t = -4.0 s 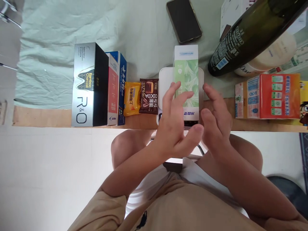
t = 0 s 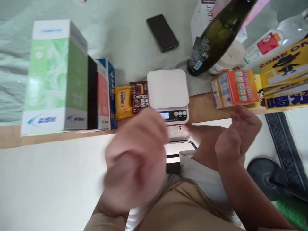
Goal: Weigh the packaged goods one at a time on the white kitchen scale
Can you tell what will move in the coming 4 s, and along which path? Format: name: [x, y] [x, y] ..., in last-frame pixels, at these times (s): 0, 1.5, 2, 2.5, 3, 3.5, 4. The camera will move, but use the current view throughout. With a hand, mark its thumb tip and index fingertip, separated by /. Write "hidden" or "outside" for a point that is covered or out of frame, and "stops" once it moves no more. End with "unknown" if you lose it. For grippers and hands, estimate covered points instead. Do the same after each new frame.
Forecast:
orange soap multipack: [236, 89] [264, 77] [176, 73] [175, 76] stops
left hand: [155, 143]/[177, 161] [307, 146]/[257, 75] [148, 70]/[165, 81] [137, 74]/[139, 76] [144, 79]/[148, 82] [156, 82]/[157, 85] [156, 85]/[159, 87]
right hand: [224, 131]/[236, 114] [267, 131]/[281, 84] [200, 107]/[189, 70] [208, 101]/[202, 72] [204, 103]/[199, 75] unknown

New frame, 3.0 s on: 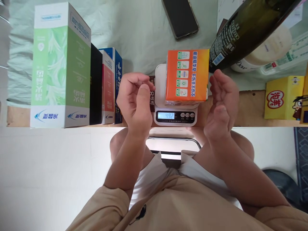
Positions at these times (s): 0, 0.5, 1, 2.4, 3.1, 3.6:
orange soap multipack: [187, 76] [187, 76] [187, 76] [168, 64] [128, 47] [124, 49]
left hand: [146, 81]/[152, 82] [161, 85]/[163, 86] [160, 89]/[165, 88] [132, 85]/[143, 85] [131, 76]/[137, 88] [136, 82]/[141, 94]

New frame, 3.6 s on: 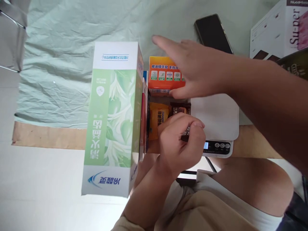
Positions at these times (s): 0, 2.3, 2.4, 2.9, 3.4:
orange soap multipack: [166, 74] [196, 89] stops
left hand: [195, 121]/[203, 136] [222, 175]/[199, 141] [205, 164]/[193, 155] [197, 159]/[191, 161] [201, 148]/[191, 137]
right hand: [164, 90]/[147, 45] [280, 165]/[305, 130] [290, 159]/outside outside/[305, 138] outside/[281, 129]

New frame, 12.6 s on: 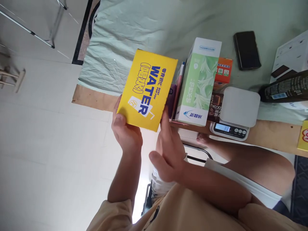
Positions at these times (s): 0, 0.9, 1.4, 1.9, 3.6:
large yellow WATER box: [147, 90] [157, 82] [160, 77] stops
left hand: [117, 109]/[127, 97] [129, 112]/[144, 101] [115, 118]/[140, 92] [287, 176]/[267, 145] [228, 136]/[231, 108]
right hand: [147, 159]/[165, 117] [165, 160]/[172, 130] [167, 160]/[172, 130] [272, 173]/[265, 153] [273, 137]/[280, 122]

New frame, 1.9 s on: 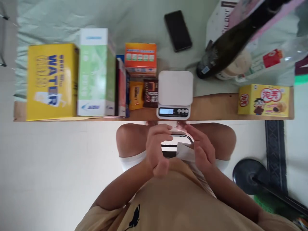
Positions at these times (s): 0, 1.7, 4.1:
yellow cream puff snack box: [264, 100] [264, 100] [98, 38]
left hand: [174, 150]/[182, 124] [143, 124]/[136, 98] unknown
right hand: [202, 147]/[197, 131] [207, 114]/[212, 99] [132, 124]/[130, 64]

